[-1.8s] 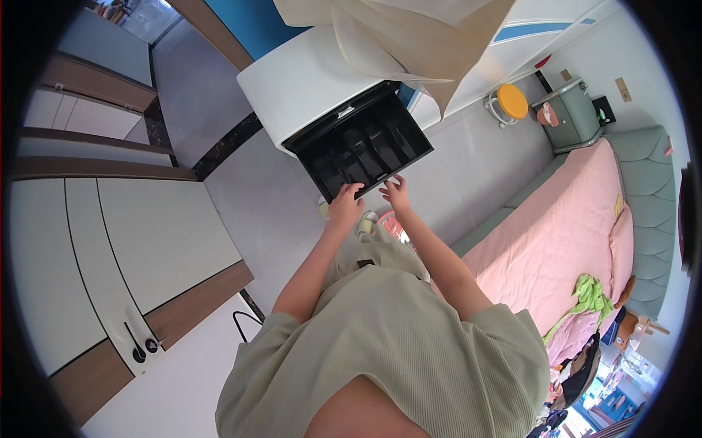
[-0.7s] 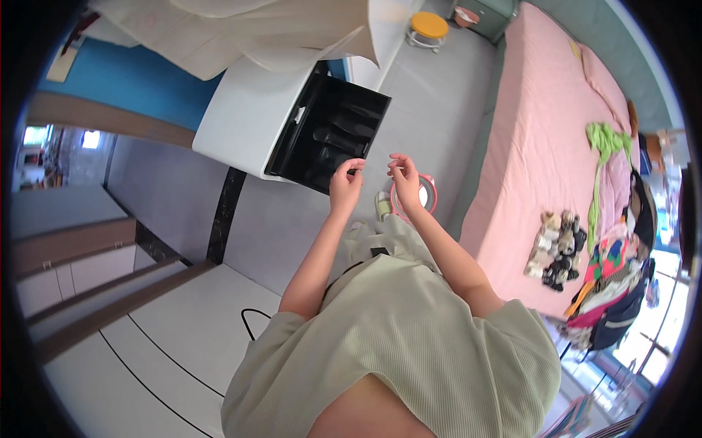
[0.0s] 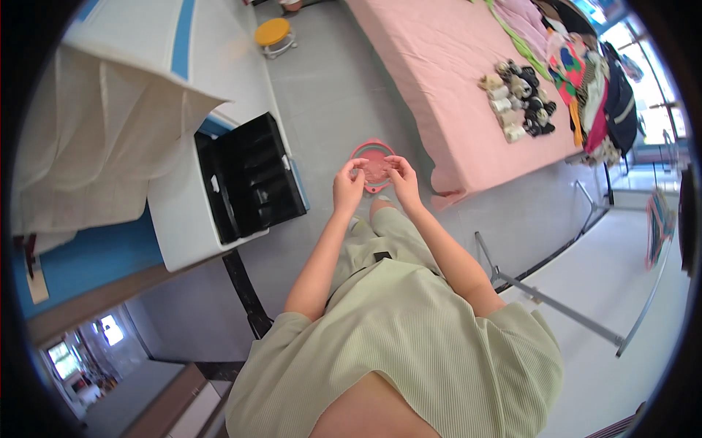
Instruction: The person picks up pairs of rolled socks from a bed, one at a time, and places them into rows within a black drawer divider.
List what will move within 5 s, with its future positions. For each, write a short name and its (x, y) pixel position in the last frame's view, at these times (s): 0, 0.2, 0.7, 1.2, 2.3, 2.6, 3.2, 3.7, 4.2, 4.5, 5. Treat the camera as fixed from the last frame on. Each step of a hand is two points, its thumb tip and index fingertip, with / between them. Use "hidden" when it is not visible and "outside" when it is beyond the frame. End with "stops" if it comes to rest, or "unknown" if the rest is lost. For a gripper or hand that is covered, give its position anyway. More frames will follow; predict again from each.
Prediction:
cream rolled socks: (514, 132) (514, 132) (514, 132) (514, 132) (512, 136) (515, 138) (519, 121) (502, 112) (449, 116) (418, 131) (349, 172)
left hand: (361, 170)/(365, 161) (389, 170)/(394, 163) (451, 171)/(456, 165) (496, 169)/(501, 165) (507, 140)/(505, 133) (509, 140)/(506, 135) (514, 124)/(507, 119) (494, 116)/(487, 110) (433, 126)/(427, 115) (407, 140)/(399, 129) (342, 180)/(323, 169)
right hand: (388, 169)/(385, 159) (418, 173)/(416, 164) (470, 180)/(469, 172) (511, 170)/(510, 163) (507, 145)/(506, 144) (512, 143)/(511, 143) (516, 127)/(512, 123) (501, 121)/(494, 111) (450, 125)/(441, 108) (420, 139)/(411, 118) (362, 174)/(349, 151)

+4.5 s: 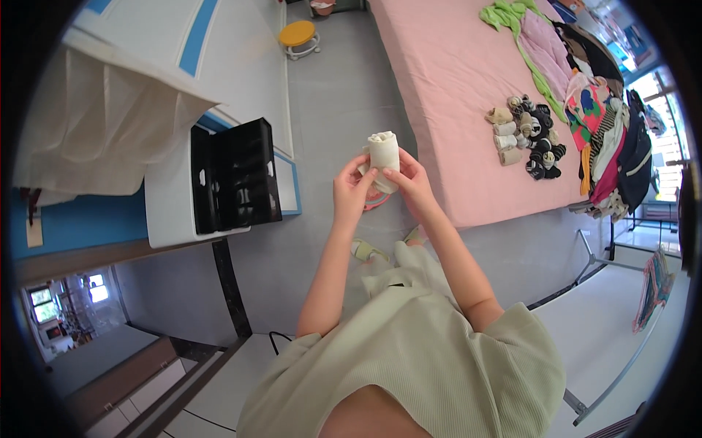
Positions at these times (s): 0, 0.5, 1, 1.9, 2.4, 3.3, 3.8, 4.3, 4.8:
cream rolled socks: (383, 160) (306, 192) (267, 213) (260, 212) (261, 214) (262, 212) (259, 214) stops
left hand: (374, 168)/(370, 155) (301, 198)/(289, 184) (269, 224)/(273, 222) (270, 222)/(266, 221) (281, 213)/(268, 212) (283, 215)/(275, 215) (281, 213)/(275, 214) (275, 235)/(266, 229) (285, 243)/(278, 234)
right hand: (386, 168)/(385, 145) (318, 196)/(315, 171) (276, 212)/(272, 198) (266, 212)/(260, 202) (270, 210)/(263, 203) (273, 216)/(274, 206) (268, 207)/(264, 204) (278, 203)/(271, 203) (303, 216)/(293, 214)

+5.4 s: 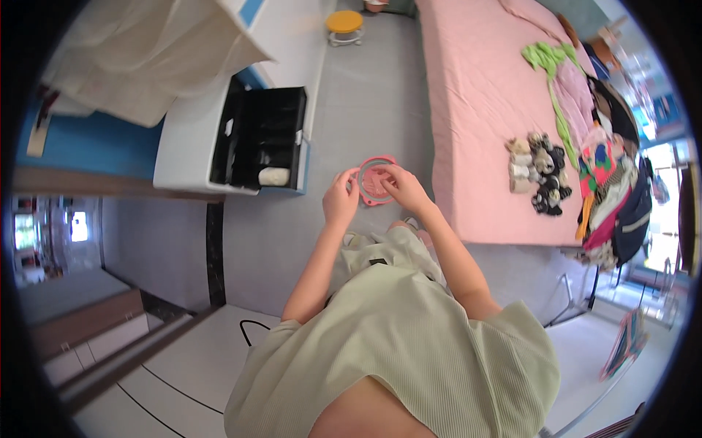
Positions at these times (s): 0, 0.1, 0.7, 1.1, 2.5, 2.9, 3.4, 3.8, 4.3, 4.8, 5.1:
beige rolled socks: (521, 186) (521, 186) (521, 186) (521, 186) (518, 191) (521, 193) (536, 176) (523, 154) (492, 134) (431, 137) (378, 143)
left hand: (354, 181)/(357, 172) (374, 174)/(379, 166) (472, 188)/(475, 183) (495, 203)/(497, 201) (509, 193)/(509, 187) (510, 194)/(508, 189) (523, 176)/(521, 174) (509, 158)/(506, 152) (477, 141)/(465, 125) (419, 146)/(409, 144) (371, 154)/(365, 155)
right hand: (385, 183)/(376, 169) (406, 182)/(400, 168) (479, 200)/(477, 188) (511, 211)/(514, 202) (507, 196)/(510, 196) (510, 199)/(516, 198) (527, 183)/(529, 179) (519, 168)/(516, 156) (491, 150)/(486, 134) (436, 150)/(432, 134) (388, 154)/(385, 136)

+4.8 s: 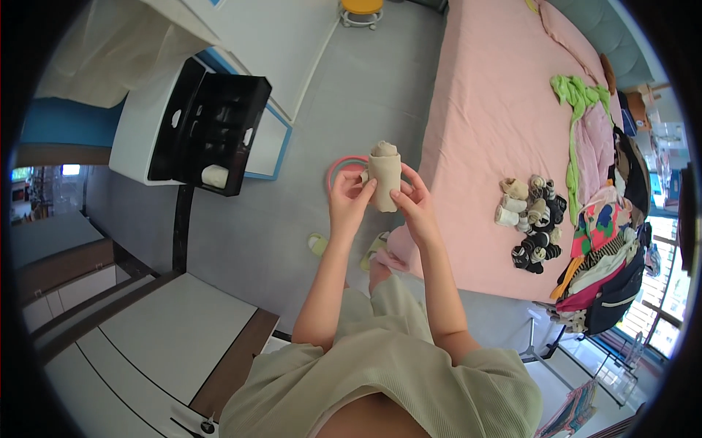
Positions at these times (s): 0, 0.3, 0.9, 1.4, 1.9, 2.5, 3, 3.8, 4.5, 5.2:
beige rolled socks: (384, 176) (309, 174) (208, 183) (208, 157) (219, 153) stops
left hand: (373, 179)/(364, 173) (310, 178)/(305, 177) (224, 192)/(219, 183) (221, 165)/(223, 161) (229, 162)/(229, 163) (233, 163)/(230, 160) (227, 165)/(218, 153) (237, 171)/(233, 160) (227, 183)/(227, 174) (250, 211)/(255, 203)
right hand: (392, 192)/(397, 165) (326, 187)/(334, 159) (228, 191)/(233, 165) (224, 162)/(225, 146) (230, 153)/(235, 143) (235, 160)/(239, 146) (239, 161)/(241, 145) (240, 155)/(233, 153) (242, 154)/(225, 147) (275, 195)/(265, 181)

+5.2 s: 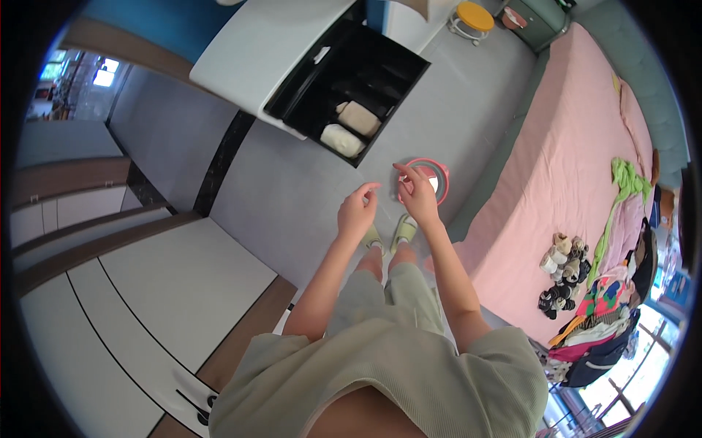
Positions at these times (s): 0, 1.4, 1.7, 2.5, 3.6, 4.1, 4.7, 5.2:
white rolled socks: (548, 265) (548, 265) (548, 265) (548, 265) (547, 270) (555, 259) (538, 235) (481, 203)
left hand: (373, 193)/(377, 186) (527, 273)/(528, 274) (532, 271)/(531, 271) (545, 258)/(547, 259) (541, 266)/(541, 259) (550, 256)/(546, 246) (535, 235)/(530, 222) (478, 201)/(471, 182)
right hand: (402, 185)/(398, 167) (535, 281)/(541, 273) (531, 283)/(538, 276) (536, 263)/(535, 262) (542, 272)/(544, 269) (550, 264)/(551, 255) (534, 241)/(533, 226) (483, 212)/(484, 192)

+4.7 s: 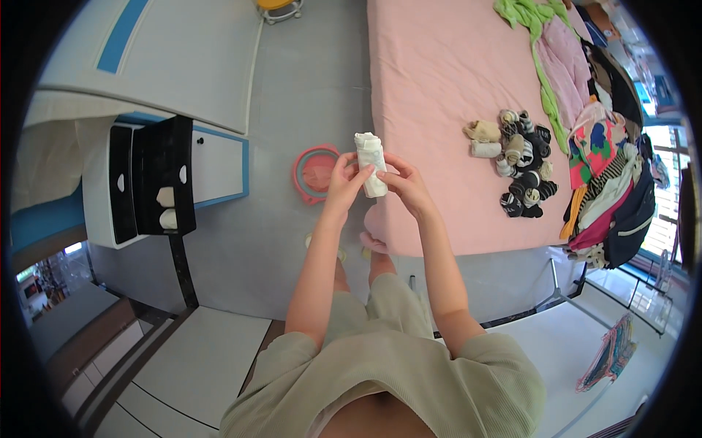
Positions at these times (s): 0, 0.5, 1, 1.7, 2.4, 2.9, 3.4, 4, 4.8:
white rolled socks: (371, 164) (255, 196) (196, 222) (163, 202) (167, 179) (169, 178) (174, 176) (167, 176) (165, 179)
left hand: (371, 166)/(363, 154) (262, 193)/(256, 177) (201, 220)/(200, 208) (168, 212)/(166, 204) (182, 188)/(174, 181) (185, 187)/(179, 183) (195, 183)/(189, 178) (188, 179)/(181, 170) (170, 219)/(167, 208)
right hand: (379, 172)/(377, 154) (270, 199)/(270, 176) (210, 226)/(212, 206) (175, 197)/(177, 191) (180, 172)/(182, 168) (182, 173)/(183, 168) (188, 170)/(185, 166) (177, 171)/(175, 171) (183, 171)/(177, 151)

